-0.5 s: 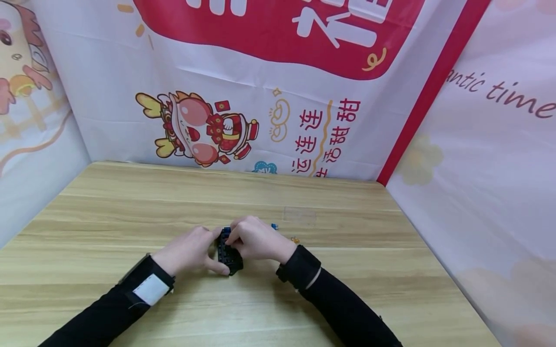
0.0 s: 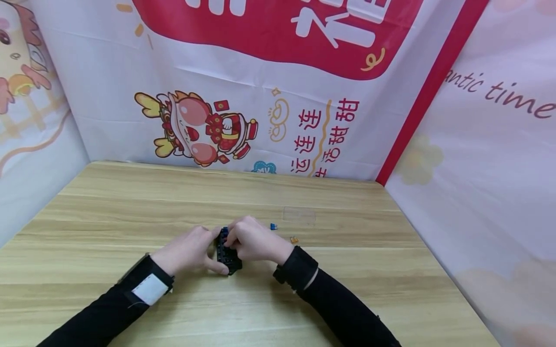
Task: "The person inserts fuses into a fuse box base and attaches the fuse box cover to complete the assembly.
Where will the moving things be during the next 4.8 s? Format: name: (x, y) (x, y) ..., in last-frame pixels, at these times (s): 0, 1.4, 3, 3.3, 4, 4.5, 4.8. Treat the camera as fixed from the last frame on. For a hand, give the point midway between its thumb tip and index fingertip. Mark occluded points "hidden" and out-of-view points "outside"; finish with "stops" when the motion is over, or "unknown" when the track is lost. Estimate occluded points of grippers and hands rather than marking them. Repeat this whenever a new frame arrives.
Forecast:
right hand: (226, 245) (227, 246) (255, 212) unknown

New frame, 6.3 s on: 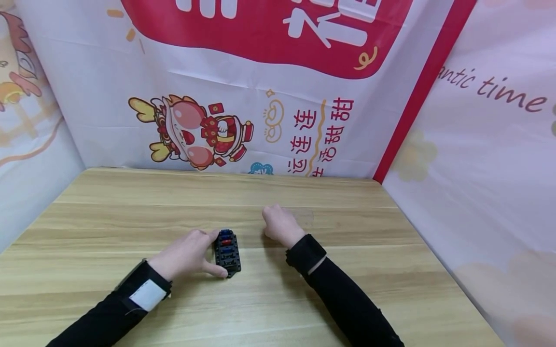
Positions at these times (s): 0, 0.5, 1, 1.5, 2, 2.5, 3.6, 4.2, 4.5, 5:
blue blade fuse: hidden hidden hidden hidden hidden hidden (251, 221) (244, 224) (239, 228) (234, 236)

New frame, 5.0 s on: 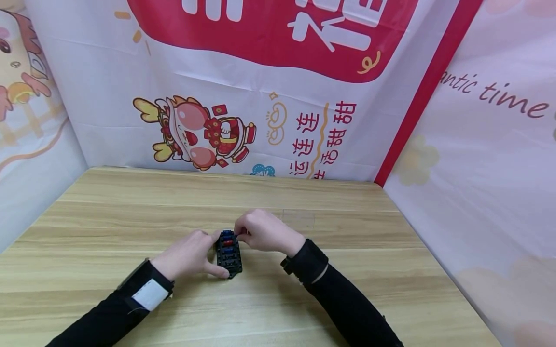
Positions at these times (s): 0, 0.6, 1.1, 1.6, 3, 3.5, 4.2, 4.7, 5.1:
blue blade fuse: (236, 237) (232, 244) (230, 250) (228, 254) stops
right hand: (234, 237) (229, 244) (227, 249) (226, 254) stops

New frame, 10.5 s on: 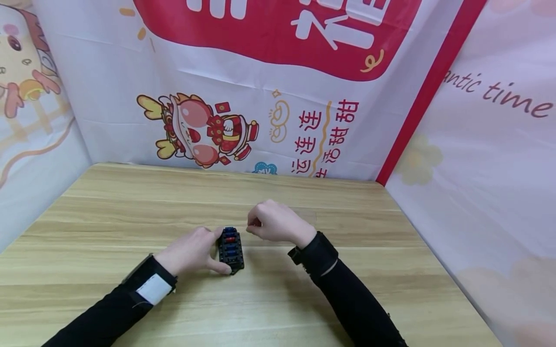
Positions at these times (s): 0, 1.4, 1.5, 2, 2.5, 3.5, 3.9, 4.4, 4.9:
right hand: (246, 230) (282, 231) (284, 232) (295, 237) (296, 241) (294, 243) stops

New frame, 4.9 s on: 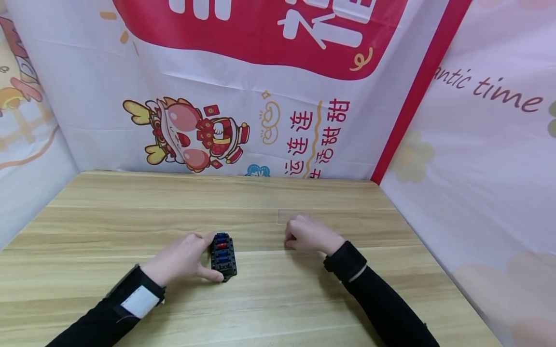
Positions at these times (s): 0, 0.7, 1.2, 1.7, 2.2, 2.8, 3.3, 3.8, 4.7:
orange blade fuse: hidden hidden hidden hidden (277, 234) (266, 236) (260, 238) (249, 242) hidden
right hand: (284, 244) (285, 237) (282, 231) (279, 230) (273, 232) (263, 237) (258, 239) (246, 243) unknown

